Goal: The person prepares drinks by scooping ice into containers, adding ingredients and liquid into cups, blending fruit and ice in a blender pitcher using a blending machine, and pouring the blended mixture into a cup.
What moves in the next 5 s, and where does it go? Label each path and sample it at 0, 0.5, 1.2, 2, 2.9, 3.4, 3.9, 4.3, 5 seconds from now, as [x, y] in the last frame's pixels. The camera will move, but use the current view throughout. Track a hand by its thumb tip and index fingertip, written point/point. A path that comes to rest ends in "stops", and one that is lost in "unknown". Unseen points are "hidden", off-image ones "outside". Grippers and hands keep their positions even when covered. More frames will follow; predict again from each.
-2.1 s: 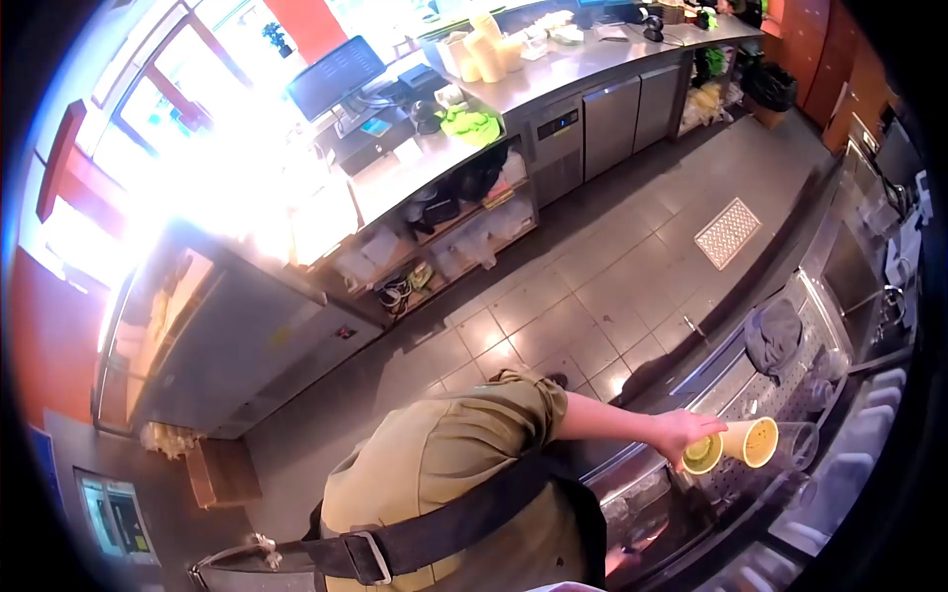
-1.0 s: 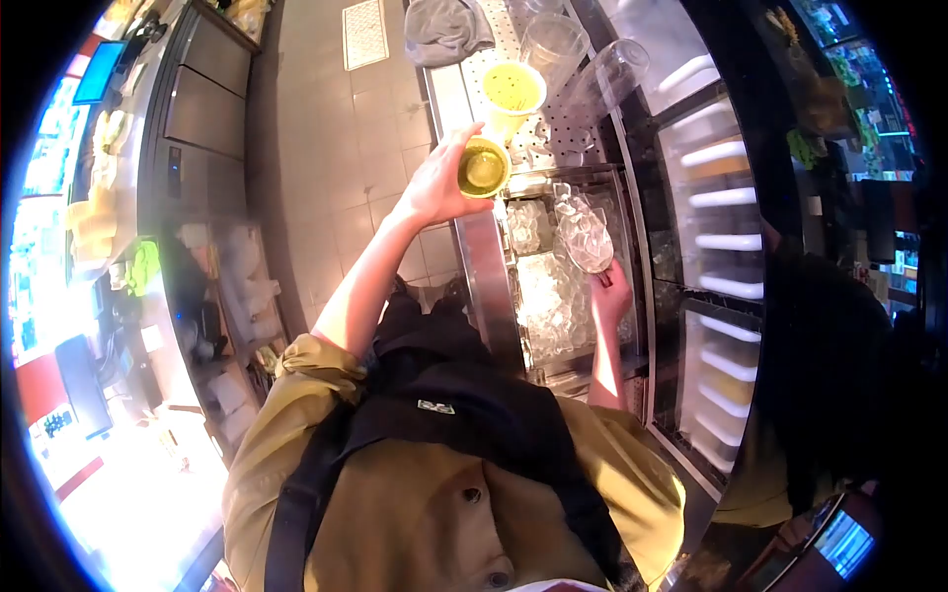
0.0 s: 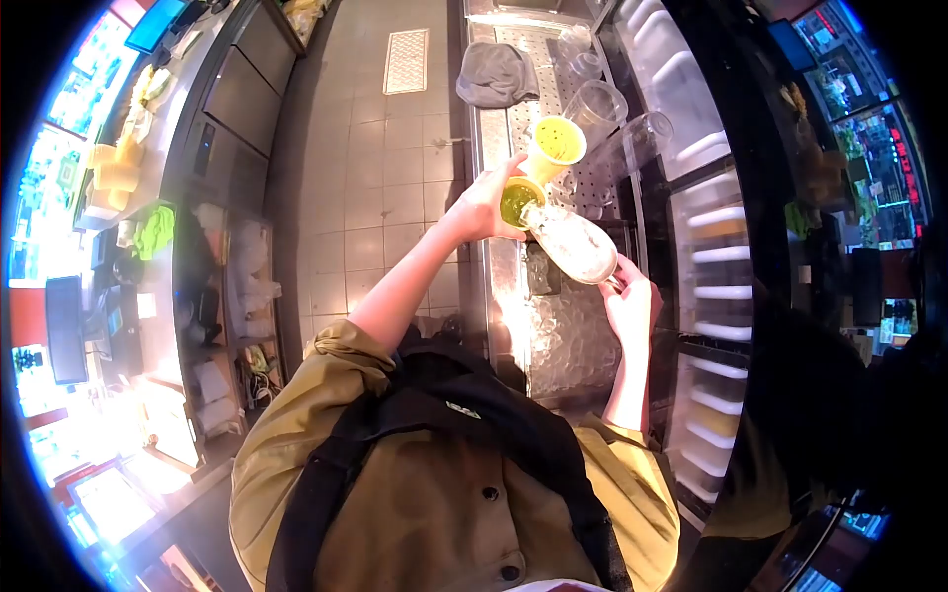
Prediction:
small paper cup of green drink: [520, 203] [522, 203] [523, 206] [273, 108] [194, 20] stops
tall yellow paper cup: [554, 148] [554, 148] [554, 148] [553, 151] outside outside outside outside outside
metal ice scoop: [573, 244] [577, 247] [573, 265] hidden hidden hidden hidden hidden hidden
left hand: [523, 236]/[524, 156] [523, 238]/[530, 158] [506, 224]/[532, 158] [265, 110]/[258, 73] [199, 13]/[181, 14] outside outside outside outside
right hand: [604, 282]/[614, 253] [603, 280]/[616, 255] [585, 314]/[604, 288] [528, 150]/[567, 161] outside outside outside outside outside

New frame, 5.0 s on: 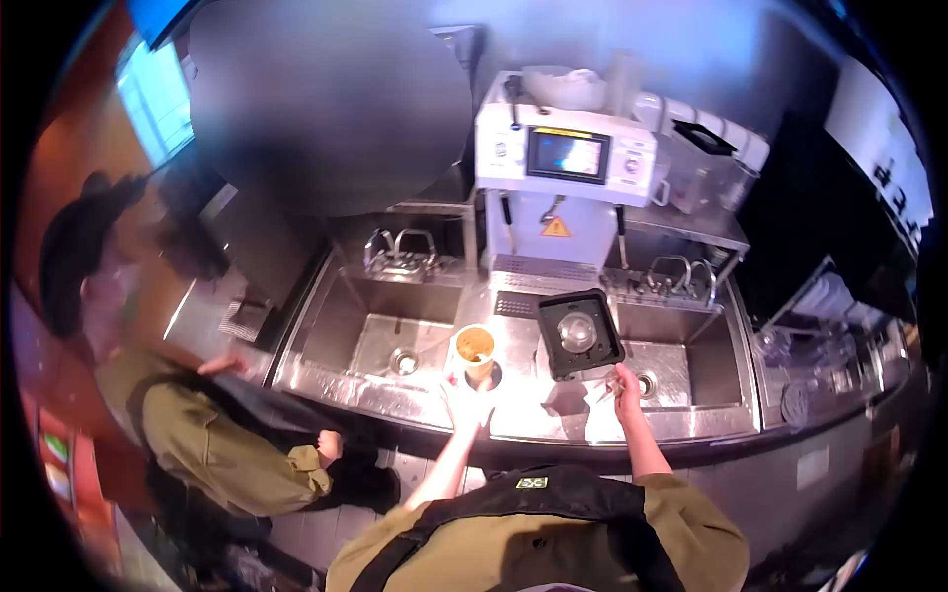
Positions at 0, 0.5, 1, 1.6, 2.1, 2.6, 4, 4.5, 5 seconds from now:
tall yellow paper cup: [476, 354] [527, 360] hidden hidden hidden hidden hidden hidden hidden
clear blender pitcher: [579, 363] [657, 458] [779, 547] [824, 529] [872, 465] [893, 369] [882, 341] stops
black square pitcher lid: [579, 333] [643, 407] hidden hidden hidden hidden hidden hidden hidden
left hand: [491, 384]/[463, 367] [604, 418]/[601, 418] [673, 406]/[652, 405] [825, 532]/[817, 537] [874, 453]/[871, 458] [896, 363]/[893, 367] [876, 368]/[873, 363] [859, 430]/[858, 434] [887, 352]/[883, 348]
right hand: [620, 366]/[615, 373] [702, 448]/[692, 460] [783, 567]/[771, 578] [822, 534]/[819, 536] [853, 536]/[849, 538] [908, 407]/[906, 411] [907, 367]/[909, 363] [901, 374]/[901, 370] [896, 362]/[895, 363]

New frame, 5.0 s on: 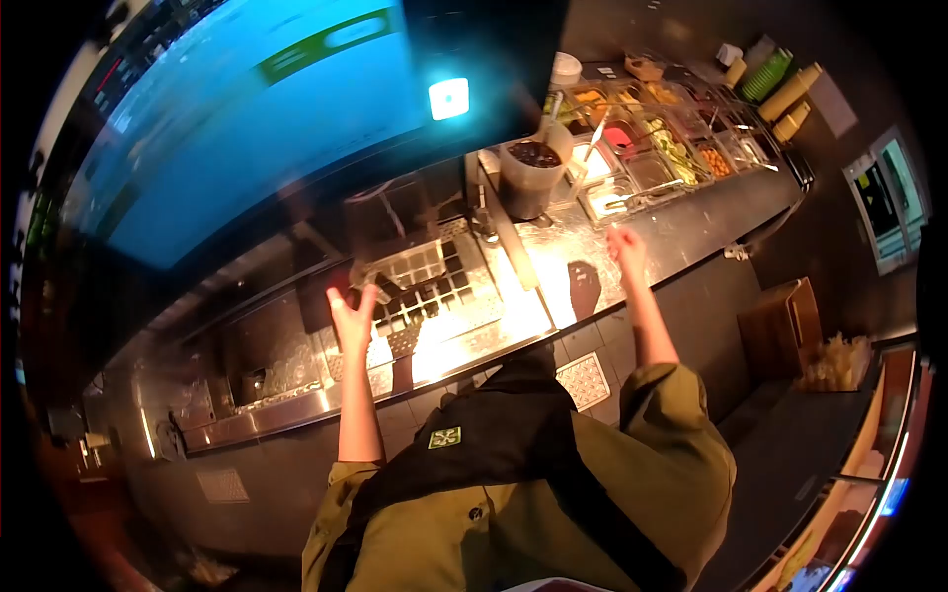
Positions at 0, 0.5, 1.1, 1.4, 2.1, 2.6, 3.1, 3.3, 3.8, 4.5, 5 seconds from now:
clear blender pitcher: [400, 234] [395, 243] [393, 254] [394, 253] [400, 248] [398, 245] [395, 247] [429, 252] [606, 238] [618, 233] [408, 401]
long-handled small ladle: [644, 194] [629, 192] [655, 186] [648, 192] [652, 202] [652, 201] [652, 201] [661, 196] [718, 162] [678, 188] hidden
left hand: [370, 287]/[345, 283] [338, 278]/[343, 274] [333, 276]/[330, 267] [331, 277]/[331, 267] [340, 270]/[344, 269] [340, 270]/[345, 269] [345, 278]/[358, 277] [378, 287]/[380, 280] [585, 268]/[567, 251] [606, 262]/[582, 239] [396, 461]/[376, 436]
right hand: [608, 232]/[606, 233] [653, 171]/[650, 180] [655, 186]/[653, 192] [654, 188]/[648, 197] [686, 204]/[672, 207] [686, 202]/[673, 205] [686, 202]/[672, 205] [691, 199]/[677, 202] [770, 181]/[754, 179] [720, 190]/[710, 195] [656, 188]/[648, 195]

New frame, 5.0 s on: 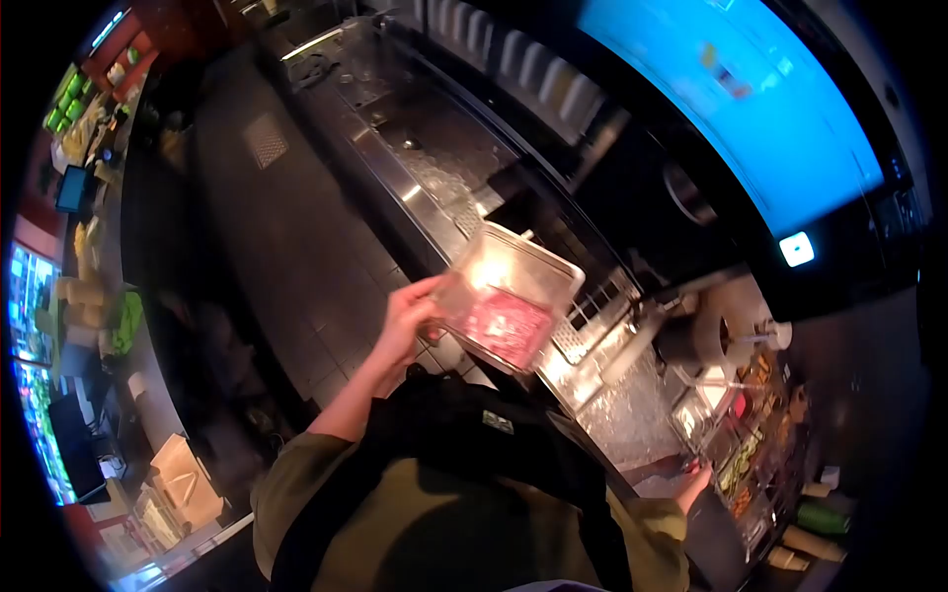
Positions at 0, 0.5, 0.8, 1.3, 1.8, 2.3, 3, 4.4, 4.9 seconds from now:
metal ice scoop: hidden [408, 148] [402, 150] [474, 161] [454, 157] [444, 106] [432, 75] [372, 37] [375, 37]
clear blender pitcher: [507, 300] [324, 76] [332, 61] [340, 60] [340, 61] [345, 64] [339, 59] stops
left hand: [437, 306]/[453, 278] [301, 85]/[295, 83] [310, 69]/[302, 69] [317, 66]/[310, 68] [317, 66]/[311, 69] [319, 73]/[312, 75] [317, 65]/[311, 68] stops
right hand: [713, 457]/[704, 454] [422, 148]/[427, 157] [411, 160]/[415, 163] [485, 164]/[494, 168] [458, 165]/[465, 169] [453, 124]/[454, 126] [442, 82]/[451, 86] [388, 41]/[395, 46] [394, 41]/[401, 45]

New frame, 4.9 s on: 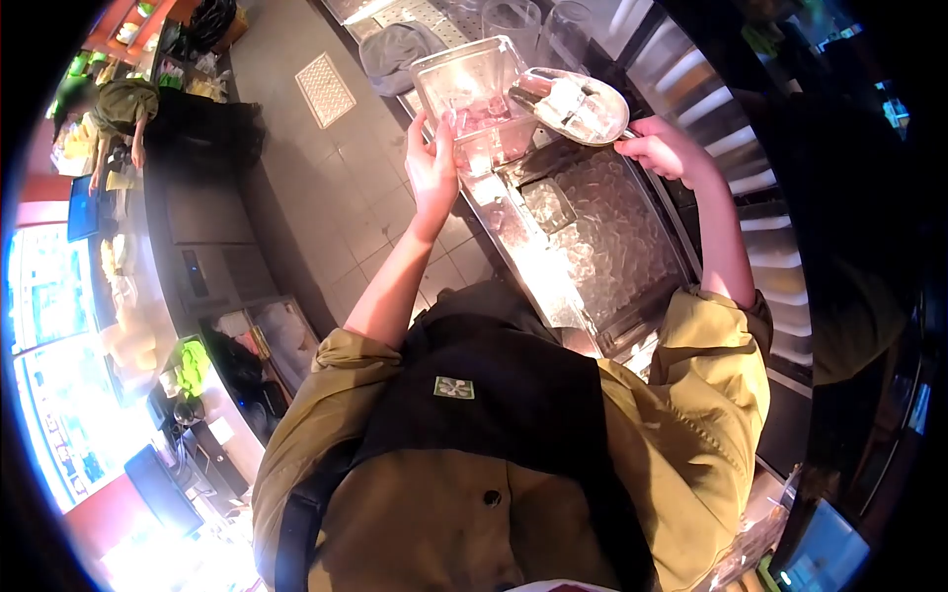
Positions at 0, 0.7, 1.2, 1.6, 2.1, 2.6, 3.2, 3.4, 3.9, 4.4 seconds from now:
metal ice scoop: [575, 108] [584, 124] [602, 130] [545, 199] hidden hidden hidden hidden hidden hidden
clear blender pitcher: [474, 104] [479, 114] [469, 98] [469, 98] [472, 101] [352, 87] outside outside outside outside
grey cloth: [397, 55] [397, 55] [397, 55] [397, 55] [395, 47] [387, 12] outside stops
left hand: [449, 125]/[427, 114] [460, 157]/[431, 140] [436, 128]/[416, 120] [398, 124]/[400, 129] [416, 61]/[409, 40] [393, 27]/[400, 9] outside outside outside outside
right hand: [620, 146]/[627, 156] [636, 162]/[646, 165] [639, 183]/[643, 187] [568, 212]/[574, 201] [454, 166]/[449, 154] [346, 123]/[351, 121] outside outside outside outside

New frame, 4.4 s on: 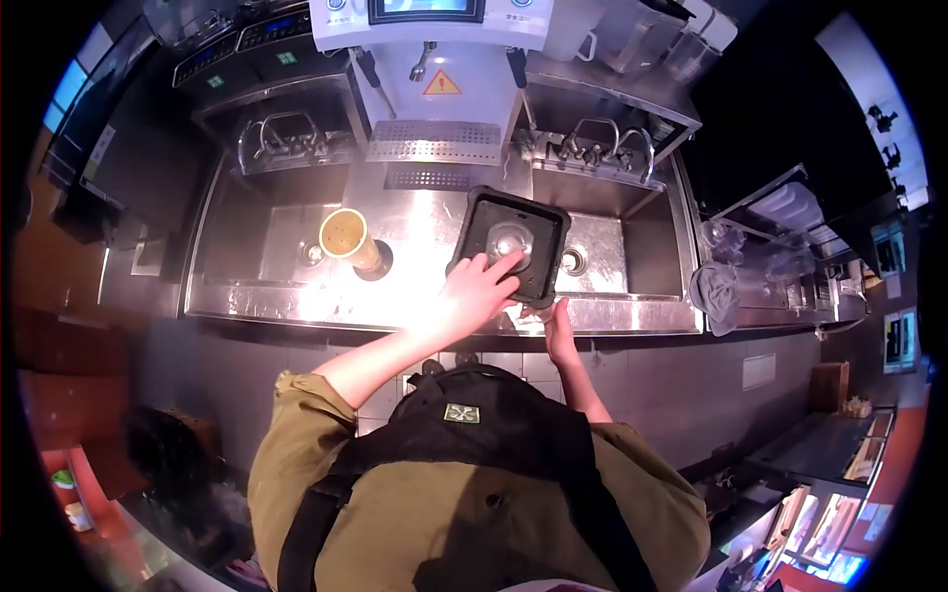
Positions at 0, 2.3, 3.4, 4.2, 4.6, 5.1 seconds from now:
clear blender pitcher: [511, 266] outside stops
left hand: [509, 307]/[505, 289] outside [269, 41]/outside stops
right hand: [560, 302]/[531, 301] [259, 16]/outside unknown

